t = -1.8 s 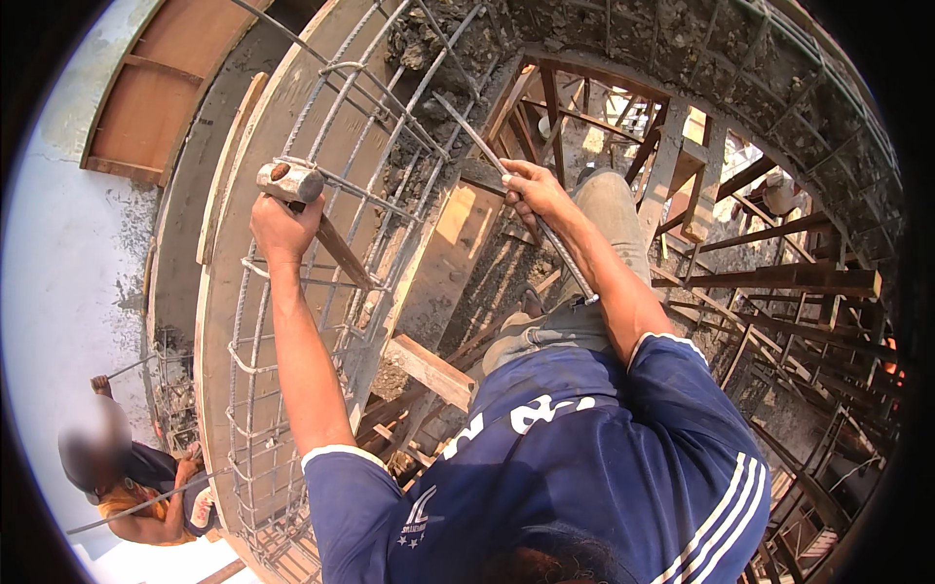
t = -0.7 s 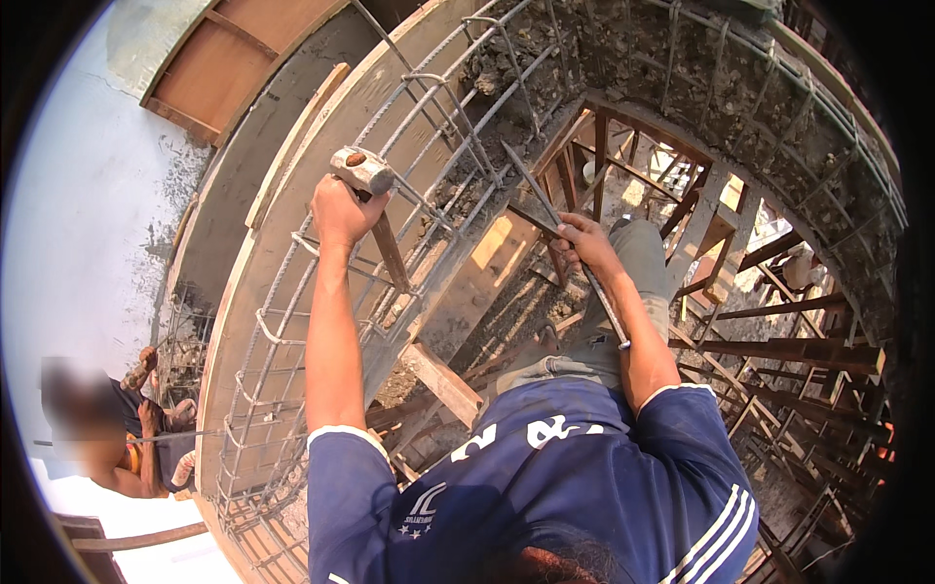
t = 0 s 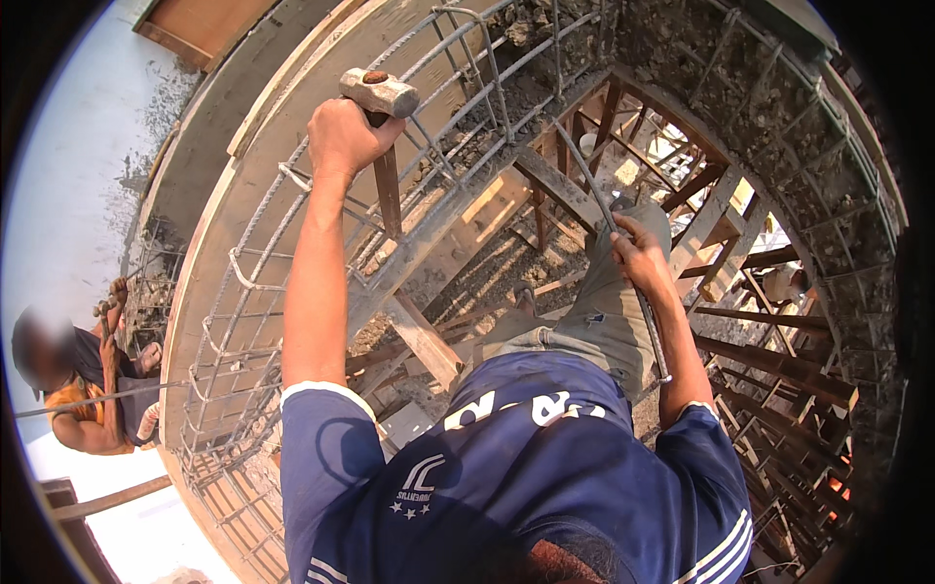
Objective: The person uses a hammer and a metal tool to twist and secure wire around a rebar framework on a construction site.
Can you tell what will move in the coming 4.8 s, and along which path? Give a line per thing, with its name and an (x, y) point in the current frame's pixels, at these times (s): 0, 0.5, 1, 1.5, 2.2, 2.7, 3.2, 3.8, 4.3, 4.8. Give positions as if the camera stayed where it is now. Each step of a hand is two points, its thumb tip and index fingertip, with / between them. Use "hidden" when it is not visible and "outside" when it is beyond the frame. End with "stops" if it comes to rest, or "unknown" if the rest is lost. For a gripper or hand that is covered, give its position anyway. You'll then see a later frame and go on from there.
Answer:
long metal chisel rod: (621, 244) (606, 245) (613, 241) (610, 239) (582, 234) (579, 232) (580, 257) (549, 260) (552, 274) (586, 270)
right hand: (607, 236)/(605, 220) (594, 241)/(595, 224) (598, 230)/(600, 216) (594, 220)/(594, 205) (574, 218)/(576, 200) (574, 217)/(574, 200) (573, 249)/(573, 229) (531, 249)/(529, 228) (538, 270)/(537, 246) (577, 269)/(577, 245)

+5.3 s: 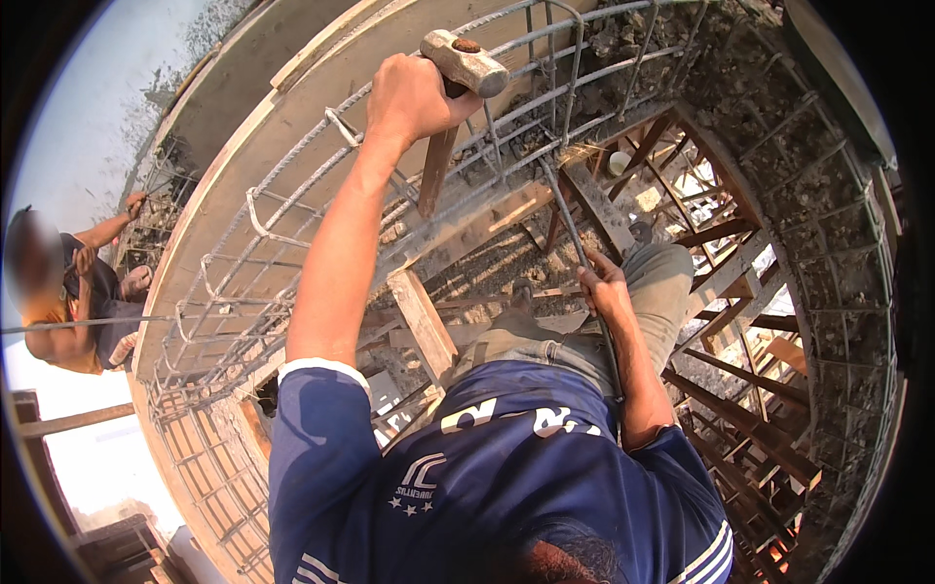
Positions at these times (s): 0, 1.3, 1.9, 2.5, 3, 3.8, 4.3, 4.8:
long metal chisel rod: (589, 274) (612, 260) (588, 236) (595, 270) (579, 261) (604, 297) (561, 280) (573, 286)
right hand: (583, 262)/(584, 244) (598, 250)/(602, 231) (575, 230)/(574, 212) (589, 267)/(586, 249) (565, 252)/(560, 238) (595, 297)/(589, 282) (547, 270)/(548, 252) (559, 283)/(557, 263)

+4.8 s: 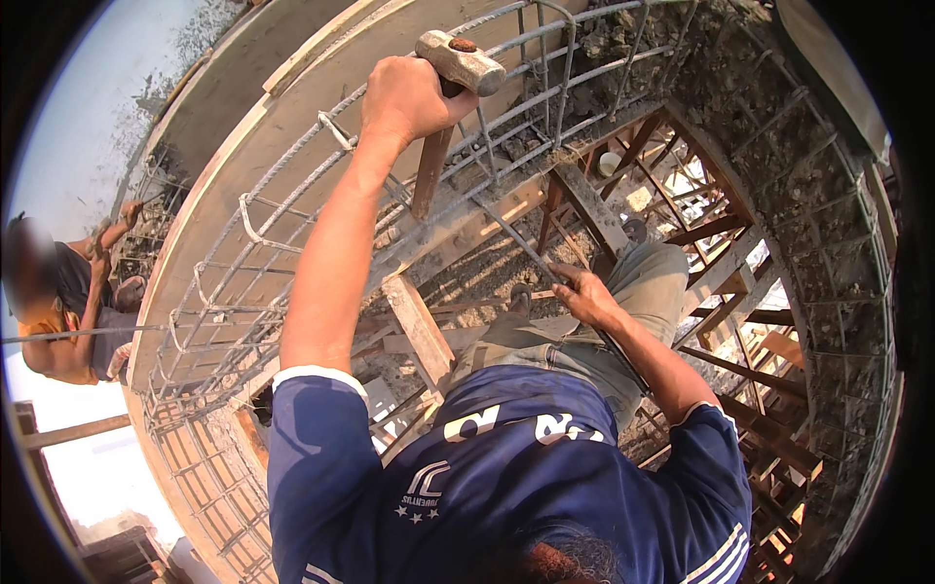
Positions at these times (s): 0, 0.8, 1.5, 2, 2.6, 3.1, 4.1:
long metal chisel rod: (568, 289) (543, 266) (575, 292) (597, 294) (585, 261) (582, 296) (588, 262)
right hand: (555, 286)/(551, 266) (535, 259)/(534, 245) (568, 292)/(567, 272) (594, 290)/(592, 275) (581, 245)/(577, 219) (577, 294)/(572, 269) (578, 244)/(575, 224)

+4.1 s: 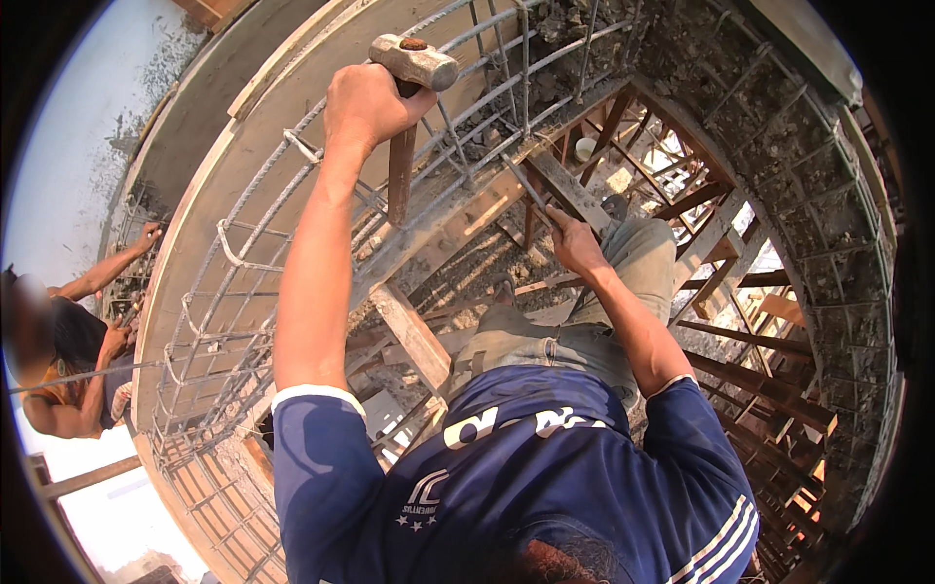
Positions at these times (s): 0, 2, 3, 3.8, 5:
small sledgehammer with wooden handle: (413, 63) (420, 63) (423, 62) (426, 60) (436, 67)
long metal chisel rod: (571, 245) (604, 187) (598, 175) (552, 192) (534, 197)
left hand: (431, 92)/(393, 101) (432, 93)/(399, 93) (429, 89)/(409, 84) (431, 83)/(421, 64) (427, 82)/(399, 83)
right hand: (559, 229)/(553, 209) (605, 186)/(620, 190) (586, 172)/(599, 174) (525, 193)/(540, 191) (504, 201)/(520, 200)

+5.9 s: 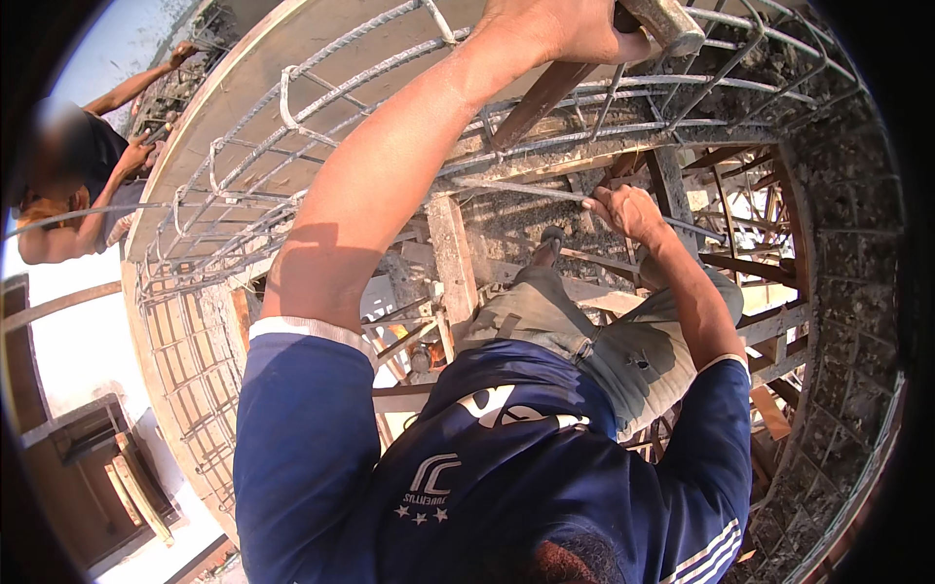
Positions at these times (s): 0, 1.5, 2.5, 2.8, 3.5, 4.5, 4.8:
small sledgehammer with wooden handle: (657, 23) outside (640, 5) (640, 12) outside (564, 1) (581, 5)
long metal chisel rod: (596, 201) (651, 292) (653, 293) (641, 287) (645, 302) (812, 223) (822, 235)
left hand: (641, 33)/(622, 6) (599, 26)/(560, 5) (647, 41)/(606, 14) (641, 45)/(595, 23) (549, 32)/(546, 8) (568, 37)/(576, 12) (600, 41)/(595, 18)
right hand: (585, 202)/(602, 202) (653, 285)/(652, 284) (636, 287)/(649, 282) (613, 277)/(633, 271) (638, 295)/(643, 282) (805, 222)/(809, 190) (817, 216)/(811, 179)

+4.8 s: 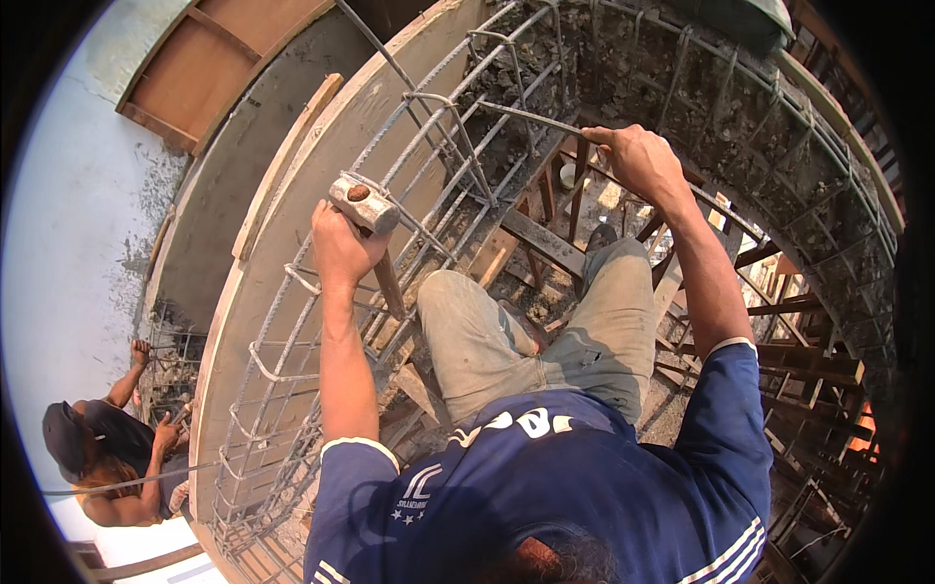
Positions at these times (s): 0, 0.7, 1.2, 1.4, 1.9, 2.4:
small sledgehammer with wooden handle: (364, 206) (374, 202) (366, 205) (336, 228) (480, 334) (527, 335)
long metal chisel rod: (631, 150) (623, 201) (632, 171) (627, 219) (599, 292) (535, 281)
left hand: (389, 217)/(377, 205) (398, 218)/(384, 209) (389, 219)/(380, 200) (374, 229)/(369, 210) (531, 356)/(553, 323) (570, 372)/(576, 315)
right hand: (614, 146)/(588, 129) (632, 212)/(628, 188) (627, 178)/(616, 156) (627, 237)/(627, 213) (582, 257)/(586, 259) (542, 238)/(525, 252)

